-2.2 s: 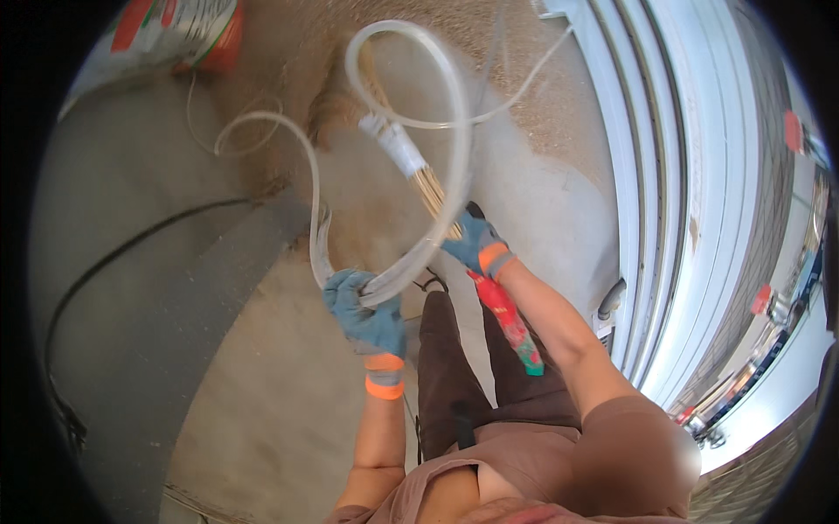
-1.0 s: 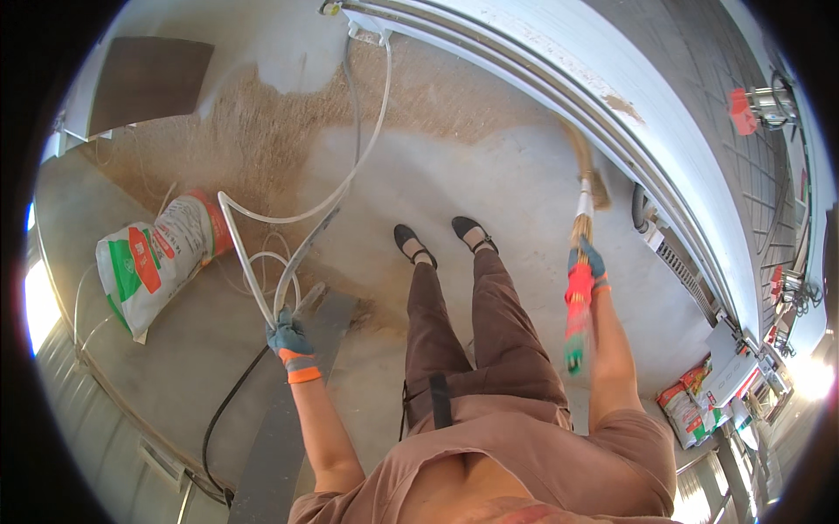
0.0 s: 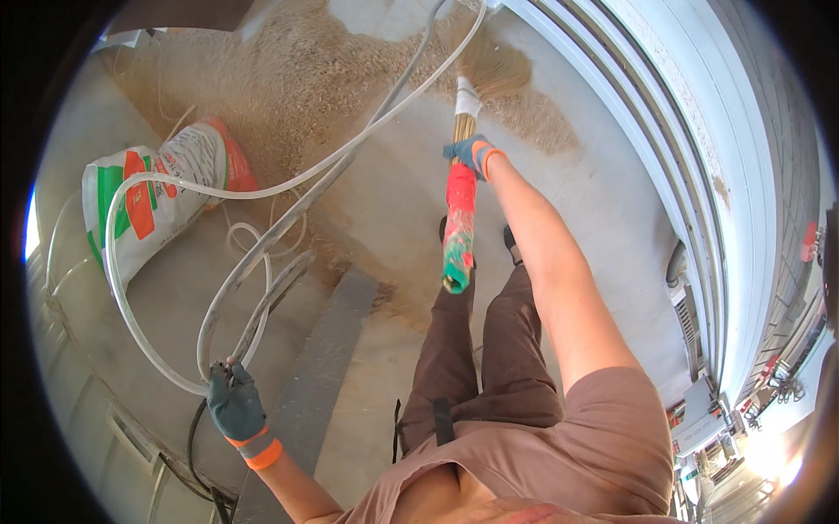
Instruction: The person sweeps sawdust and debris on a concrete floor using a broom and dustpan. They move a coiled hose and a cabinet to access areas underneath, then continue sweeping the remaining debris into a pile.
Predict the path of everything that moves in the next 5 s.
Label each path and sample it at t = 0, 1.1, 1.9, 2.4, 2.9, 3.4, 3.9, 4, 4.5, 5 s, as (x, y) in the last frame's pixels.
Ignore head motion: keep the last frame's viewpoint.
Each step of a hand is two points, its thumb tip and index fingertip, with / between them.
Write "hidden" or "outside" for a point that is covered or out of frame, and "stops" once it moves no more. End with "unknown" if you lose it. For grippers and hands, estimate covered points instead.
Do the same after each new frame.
straw broom with red and green wrapped handle: (464, 128) (451, 145) (592, 199) (382, 179) (422, 213) (492, 149) (316, 240) (321, 250) (373, 239) (454, 280)
bunch of translucent hose and grey cable: (225, 295) (241, 288) (260, 260) (238, 272) (230, 278) (247, 312) (243, 317) (243, 314) (264, 317) (326, 281)
left hand: (214, 375)/(216, 364) (235, 358)/(235, 348) (232, 345)/(233, 336) (212, 362)/(216, 348) (220, 356)/(222, 348) (245, 362)/(242, 354) (238, 365)/(238, 358) (241, 363)/(241, 356) (266, 360)/(260, 356) (326, 335)/(314, 337)
right hand: (446, 152)/(454, 155) (463, 173)/(458, 157) (580, 202)/(574, 212) (370, 194)/(371, 200) (423, 258)/(439, 217) (471, 164)/(476, 163) (318, 258)/(321, 258) (325, 279)/(328, 269) (363, 261)/(368, 261) (464, 317)/(466, 284)

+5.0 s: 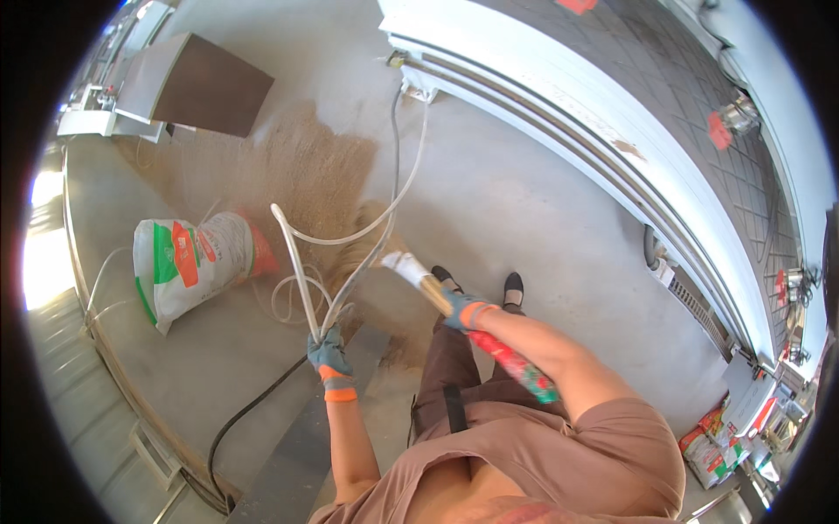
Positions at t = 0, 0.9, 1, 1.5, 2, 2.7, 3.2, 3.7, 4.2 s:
straw broom with red and green wrapped handle: (434, 292) (691, 357) (696, 353) (693, 253) (405, 85) (399, 70) outside outside (421, 77)
bunch of translucent hose and grey cable: (334, 282) (426, 215) stops
left hand: (336, 325)/(327, 327) (678, 302)/(655, 309) (693, 308)/(671, 319) (693, 227)/(689, 235) (406, 62)/(415, 73) (392, 54)/(397, 65) outside outside/(403, 6) (379, 87)/(362, 115)
right hand: (448, 320)/(445, 295) (682, 393)/(684, 372) (689, 384)/(687, 366) (708, 273)/(696, 273) (375, 84)/(382, 96) (401, 48)/(402, 62) outside outside (474, 18)/(451, 51)

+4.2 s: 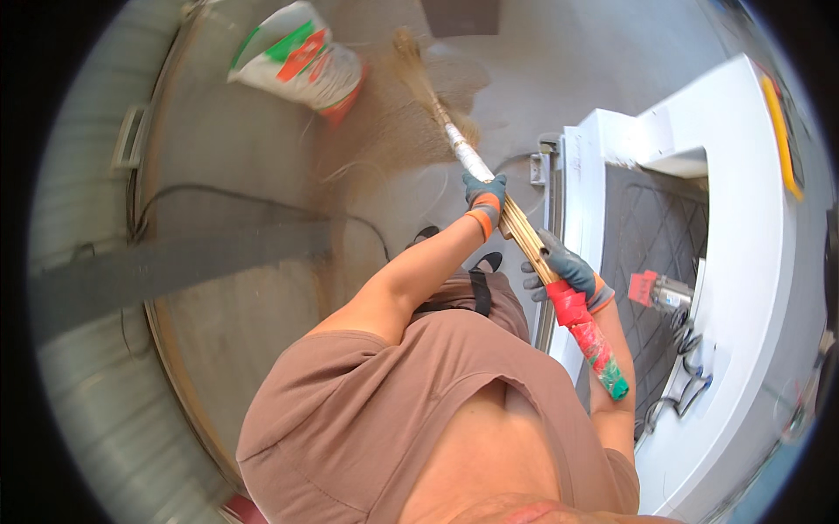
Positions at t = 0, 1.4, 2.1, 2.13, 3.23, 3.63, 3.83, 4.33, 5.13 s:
straw broom with red and green wrapped handle: (511, 216) (405, 321) (374, 331) (375, 331) (491, 221) (512, 138) (524, 110) (560, 70) (608, 22)
grey metal dustpan with long handle: hidden (331, 395) (341, 377) (340, 375) (361, 222) (377, 142) (379, 105) (408, 56) (479, 19)
left hand: (502, 178)/(476, 173) (328, 409)/(329, 419) (341, 396)/(336, 398) (343, 396)/(337, 398) (285, 251)/(295, 255) (337, 126)/(336, 128) (347, 84)/(346, 87) (377, 46)/(376, 48) (458, 13)/(445, 15)
right hand: (547, 256)/(534, 235) (429, 337)/(433, 338) (393, 352)/(401, 349) (394, 353)/(402, 351) (494, 249)/(497, 253) (514, 161)/(516, 166) (524, 130)/(523, 135) (563, 82)/(562, 87) (614, 29)/(616, 33)

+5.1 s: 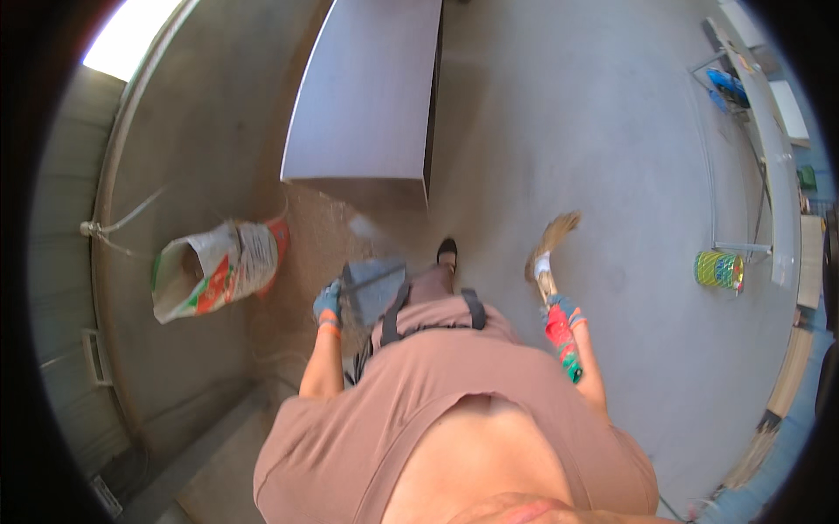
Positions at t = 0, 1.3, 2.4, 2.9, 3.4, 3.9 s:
straw broom with red and green wrapped handle: (547, 283) (620, 199) (630, 162) (641, 110) (621, 44) outside
grey metal dustpan with long handle: (372, 288) (478, 261) hidden hidden hidden hidden
left hand: (346, 287)/(334, 285) (461, 276)/(464, 279) (501, 215)/(503, 220) (565, 52)/(559, 54) (546, 44)/(543, 48) outside/(589, 2)
right hand: (548, 299)/(548, 306) (633, 211)/(634, 215) (636, 171)/(636, 173) (641, 119)/(643, 121) (623, 46)/(625, 48) outside

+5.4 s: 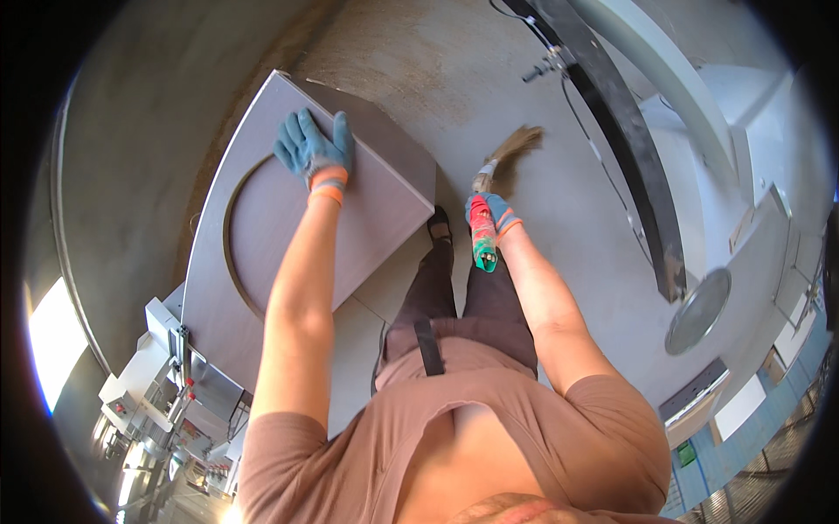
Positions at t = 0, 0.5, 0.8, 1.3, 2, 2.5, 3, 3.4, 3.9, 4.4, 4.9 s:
straw broom with red and green wrapped handle: (482, 190) (379, 117) (355, 99) (368, 91) (448, 159) (369, 83) (417, 103) (554, 164) (392, 73) (331, 68) outside
left hand: (340, 117)/(305, 112) (338, 136)/(301, 124) (343, 135)/(305, 121) (342, 132)/(306, 120) (346, 129)/(309, 117) (346, 128)/(308, 115) (348, 127)/(312, 114) (345, 131)/(309, 117) (345, 136)/(309, 121) (339, 134)/(303, 122) (337, 138)/(302, 125)
right hand: (470, 192)/(473, 196) (362, 118)/(364, 124) (342, 98)/(344, 106) (381, 107)/(383, 113) (479, 183)/(482, 183) (391, 100)/(398, 102) (433, 151)/(438, 126) (540, 169)/(542, 177) (375, 105)/(381, 110) (345, 97)/(350, 92) (427, 35)/(418, 37)

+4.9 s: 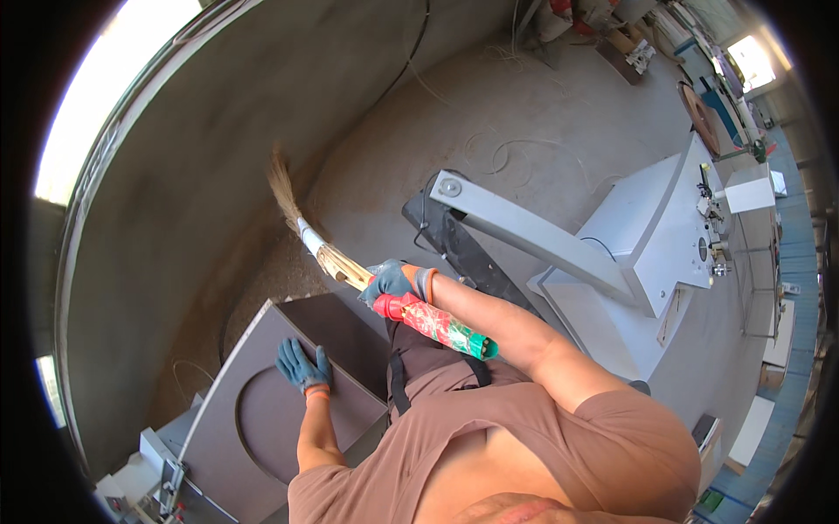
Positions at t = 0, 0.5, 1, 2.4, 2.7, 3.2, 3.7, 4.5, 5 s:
straw broom with red and green wrapped handle: (341, 266) (354, 197) (397, 151) (494, 222) (421, 204) (303, 163) (382, 142) (492, 210) (384, 143)
left hand: (319, 350)/(294, 340) (319, 336)/(293, 319) (283, 188)/(271, 158) outside outside (263, 3)/outside (273, 2)/outside (252, 3)/outside (253, 9)/outside
right hand: (373, 302)/(368, 304) (373, 237)/(374, 235) (397, 184)/(401, 193) (480, 202)/(477, 204) (398, 198)/(395, 199) (280, 171)/(277, 175) (354, 147)/(365, 159) (469, 208)/(467, 216) (365, 151)/(371, 157)

